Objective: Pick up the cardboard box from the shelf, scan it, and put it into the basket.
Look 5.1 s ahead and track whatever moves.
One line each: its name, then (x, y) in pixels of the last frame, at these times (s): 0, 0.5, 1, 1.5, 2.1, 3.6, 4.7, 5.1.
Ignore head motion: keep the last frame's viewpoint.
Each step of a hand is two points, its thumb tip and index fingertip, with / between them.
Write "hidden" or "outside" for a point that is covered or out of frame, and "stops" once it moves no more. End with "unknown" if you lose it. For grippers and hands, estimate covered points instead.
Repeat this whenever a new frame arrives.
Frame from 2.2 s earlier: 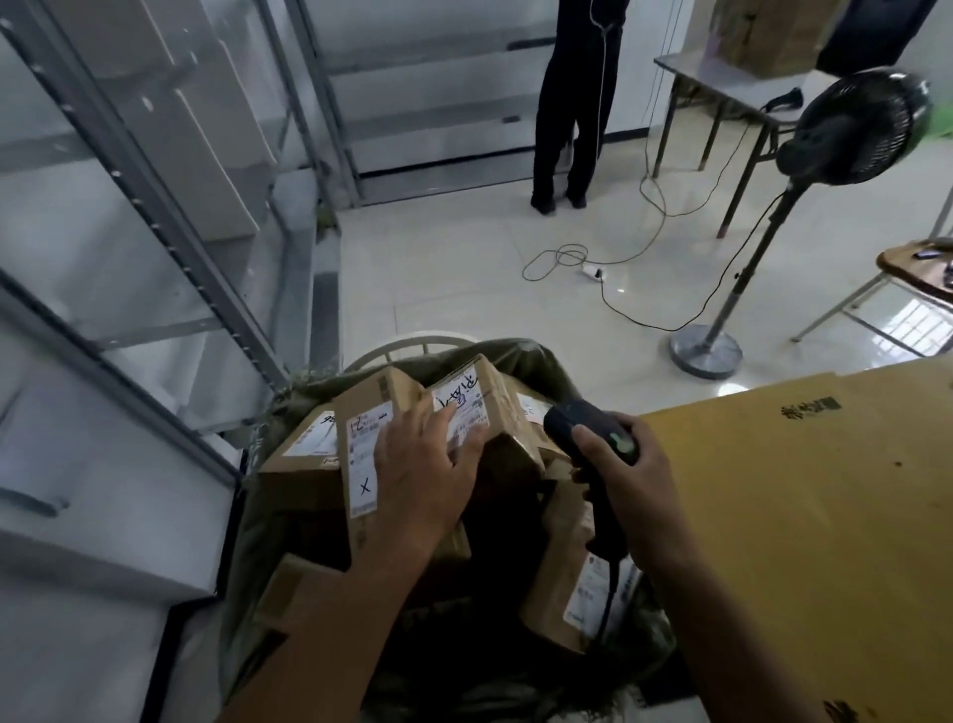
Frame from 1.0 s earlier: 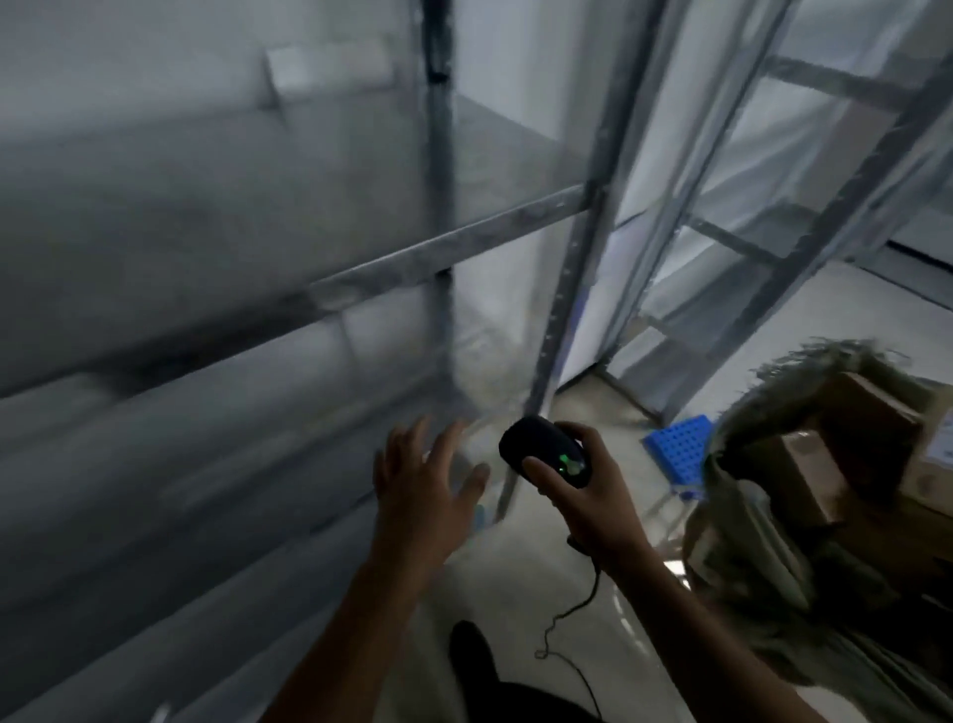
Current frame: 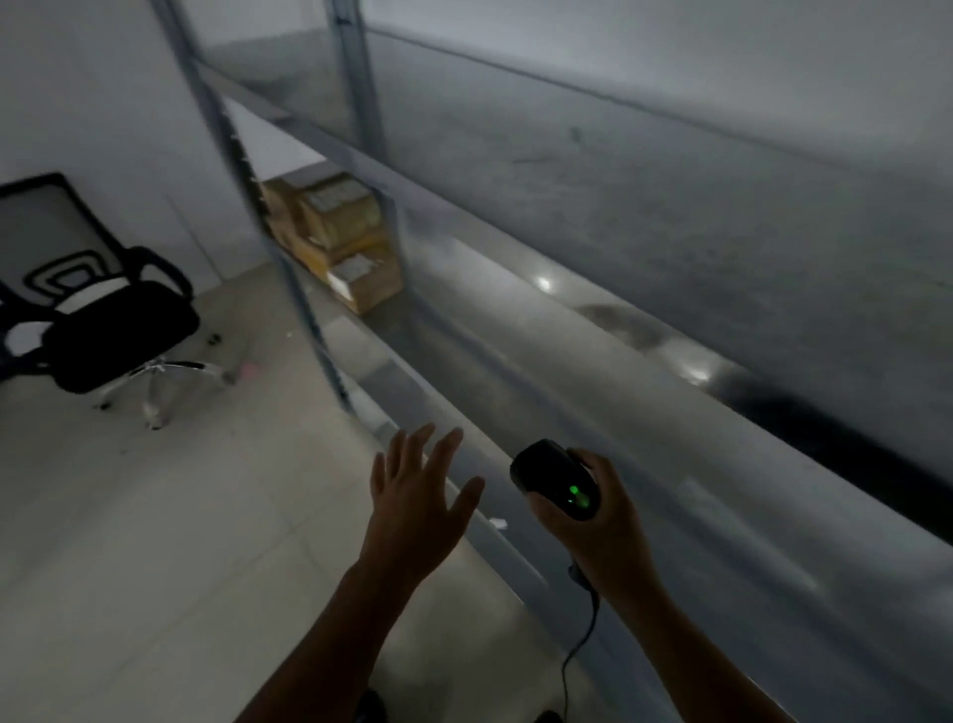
black handheld barcode scanner: (555, 480) (340, 396) (285, 330) (318, 275) (348, 288) (369, 328) (159, 256) (138, 252)
small cardboard box marked 2-4: (365, 277) (365, 277) (365, 277) (365, 277) (365, 277) (370, 307) (219, 227) (178, 196)
left hand: (482, 476)/(455, 422) (267, 411)/(250, 359) (209, 333)/(191, 295) (301, 282)/(298, 255) (350, 289)/(367, 266) (343, 323)/(372, 286) (178, 259)/(212, 189) (151, 230)/(160, 148)
right hand: (530, 506)/(562, 460) (315, 418)/(343, 377) (261, 345)/(300, 311) (301, 283)/(327, 261) (331, 289)/(363, 281) (350, 323)/(381, 325) (133, 247)/(190, 258) (117, 246)/(165, 252)

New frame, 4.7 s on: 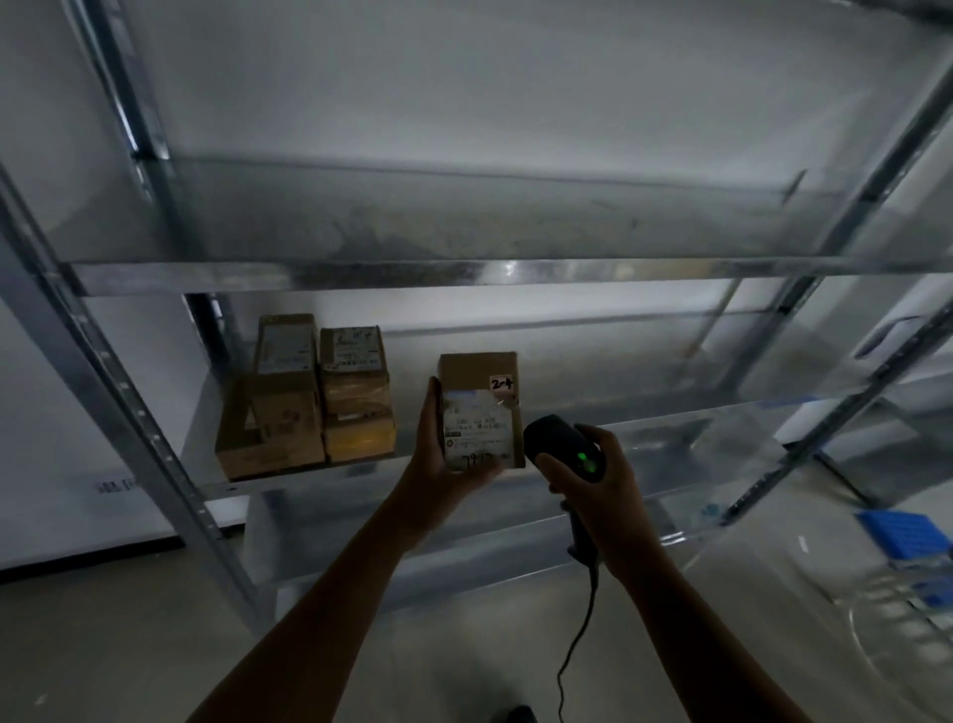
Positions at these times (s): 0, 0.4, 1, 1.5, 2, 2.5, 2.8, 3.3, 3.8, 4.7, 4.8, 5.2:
black handheld barcode scanner: (564, 450) (585, 450) (577, 493) (589, 513) (640, 498) (826, 475) outside outside outside outside outside outside
small cardboard box marked 2-4: (479, 411) (486, 395) (446, 416) (461, 438) (530, 435) (745, 417) (895, 443) outside outside outside outside outside
left hand: (494, 471)/(446, 381) (512, 445)/(464, 353) (464, 470)/(418, 391) (472, 490)/(444, 405) (556, 482)/(530, 413) (754, 454)/(730, 378) (907, 460)/(889, 402) outside outside outside outside outside
right hand: (544, 467)/(566, 431) (570, 465)/(586, 432) (562, 501)/(573, 473) (576, 520)/(585, 493) (630, 511)/(638, 483) (804, 470)/(833, 463) (931, 499)/outside outside outside outside outside outside

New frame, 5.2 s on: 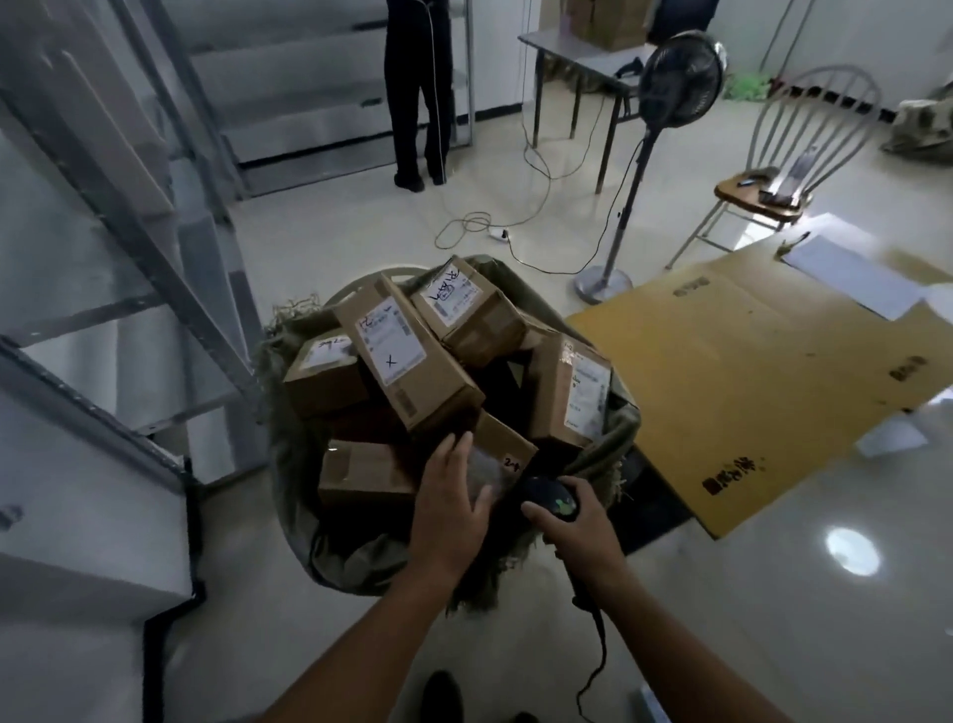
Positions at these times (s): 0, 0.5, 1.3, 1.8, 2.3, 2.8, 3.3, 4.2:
black handheld barcode scanner: (549, 499) (548, 491) (528, 624) outside hidden hidden hidden hidden
small cardboard box marked 2-4: (496, 455) (491, 471) (487, 496) (487, 496) (487, 496) hidden hidden hidden
left hand: (492, 486)/(466, 432) (479, 485)/(463, 450) (444, 702)/(377, 650) outside unknown
right hand: (522, 503)/(548, 483) (524, 495)/(554, 475) (509, 663)/(520, 586) outside unknown

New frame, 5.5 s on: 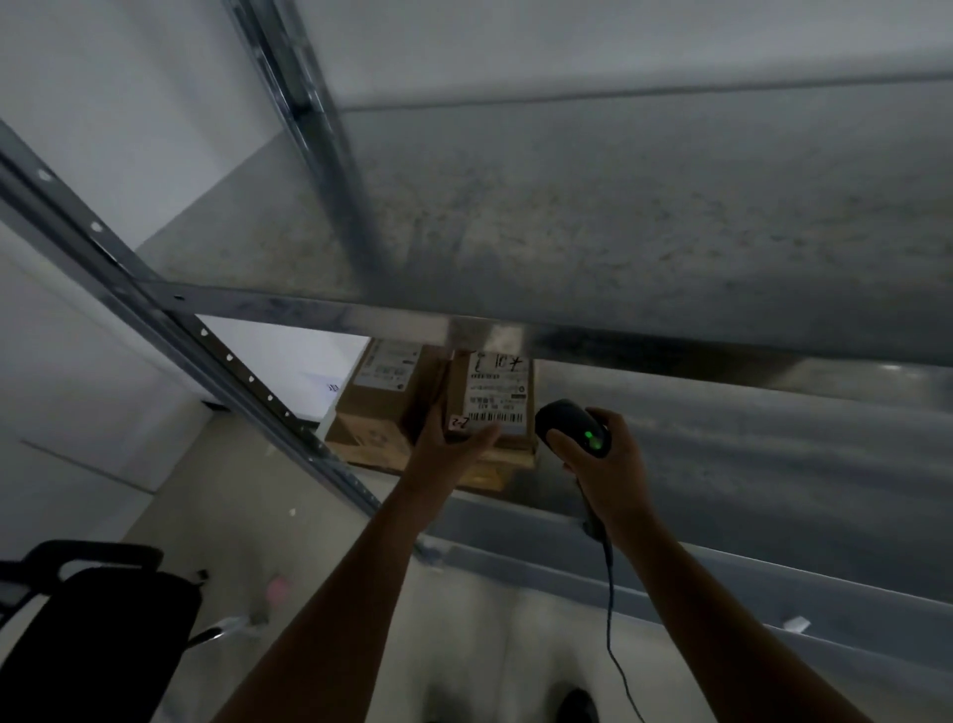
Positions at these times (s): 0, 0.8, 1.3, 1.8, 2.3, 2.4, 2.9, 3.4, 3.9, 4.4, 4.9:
black handheld barcode scanner: (573, 431) (512, 692) outside outside outside outside outside hidden hidden hidden hidden
cardboard box marked 2-2: (491, 400) (417, 585) (321, 571) (307, 584) (544, 653) (635, 683) outside hidden hidden hidden hidden
left hand: (504, 428)/(475, 396) (406, 684)/(387, 580) (318, 671)/(258, 556) (313, 692)/(253, 575) outside/(510, 647) outside/(611, 680) outside unknown
right hand: (550, 441)/(576, 417) (476, 710)/(520, 659) outside outside outside outside outside unknown

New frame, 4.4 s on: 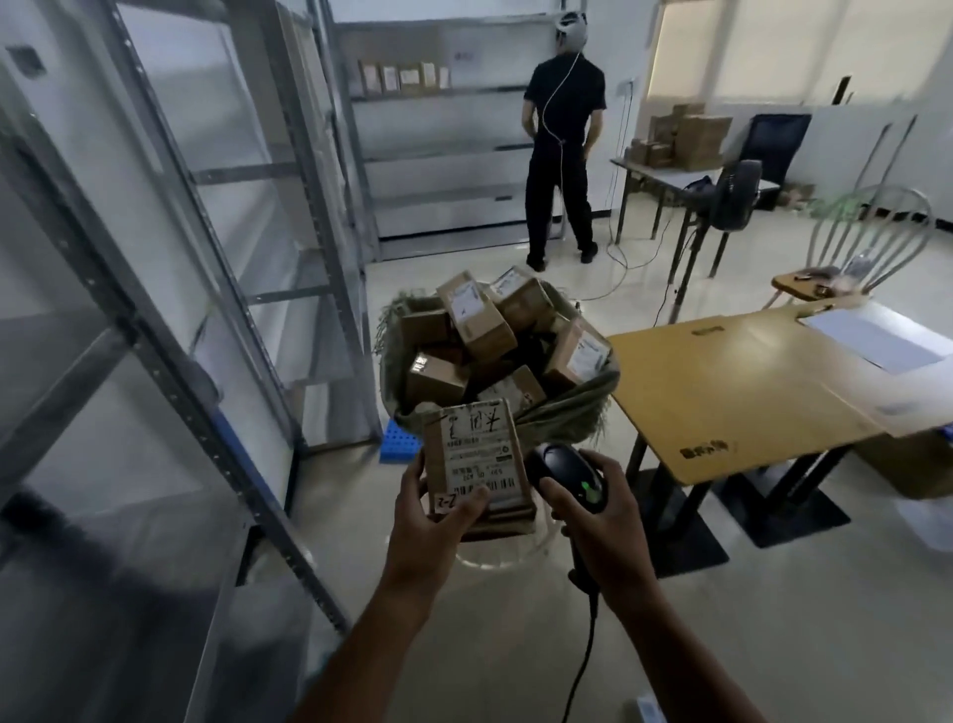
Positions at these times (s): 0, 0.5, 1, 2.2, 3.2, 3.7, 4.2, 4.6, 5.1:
black handheld barcode scanner: (566, 477) (497, 362) (460, 283) (456, 259) (451, 276) (360, 354) (247, 493) outside hidden
cardboard box marked 2-2: (476, 465) (431, 371) (414, 293) (419, 305) (423, 300) (423, 300) hidden hidden hidden
left hand: (484, 492)/(447, 451) (432, 375)/(405, 357) (405, 279)/(379, 276) (414, 276)/(393, 286) (416, 285)/(405, 274) (333, 371)/(297, 371) (213, 568)/(123, 600) outside unknown
right hand: (543, 486)/(573, 452) (477, 376)/(499, 348) (447, 291)/(466, 272) (445, 261)/(461, 251) (438, 279)/(455, 268) (351, 367)/(353, 346) (246, 514)/(227, 480) outside unknown

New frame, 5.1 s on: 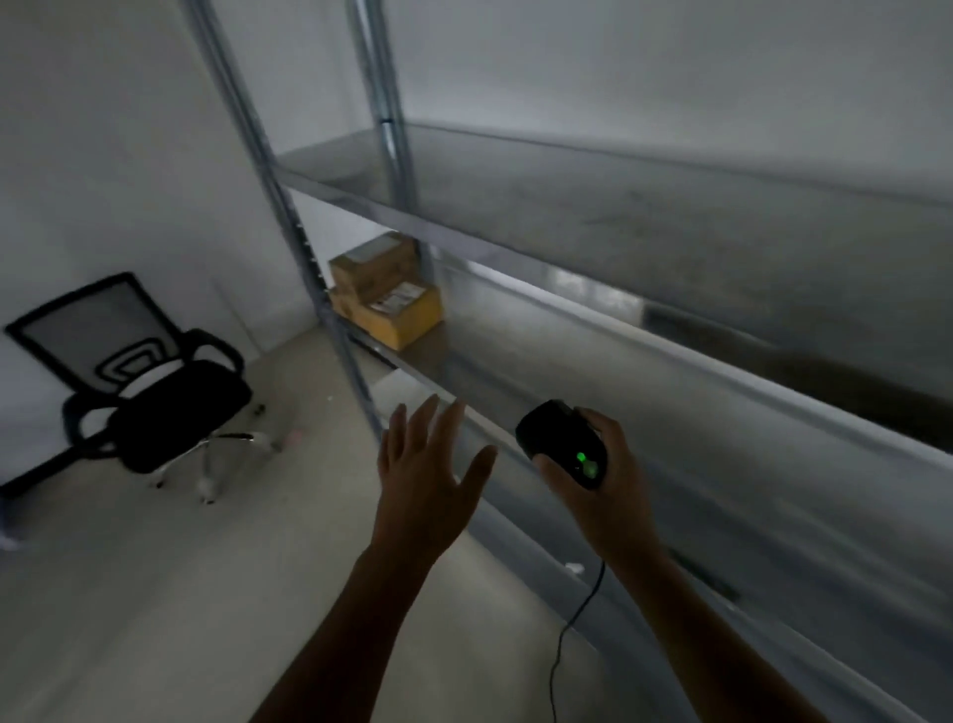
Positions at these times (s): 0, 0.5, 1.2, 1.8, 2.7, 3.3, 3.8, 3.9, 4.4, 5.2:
black handheld barcode scanner: (561, 444) (445, 376) (331, 327) (349, 287) (364, 280) (337, 283) (273, 319) (263, 318) (227, 303) (213, 308)
long cardboard box with white label: (374, 264) (374, 264) (374, 264) (374, 264) (370, 279) (353, 266) (299, 291) (296, 291) (270, 275) (291, 281)
left hand: (492, 450)/(458, 395) (383, 393)/(347, 357) (276, 331)/(265, 302) (313, 266)/(309, 254) (347, 256)/(367, 257) (313, 265)/(342, 255) (253, 302)/(278, 277) (250, 303)/(271, 277) (218, 286)/(246, 258) (252, 302)/(259, 251)
right hand: (540, 462)/(572, 416) (428, 392)/(452, 352) (316, 340)/(336, 311) (337, 294)/(355, 278) (352, 280)/(373, 276) (325, 283)/(348, 278) (261, 319)/(284, 311) (248, 316)/(278, 312) (214, 302)/(240, 299) (205, 304)/(224, 302)

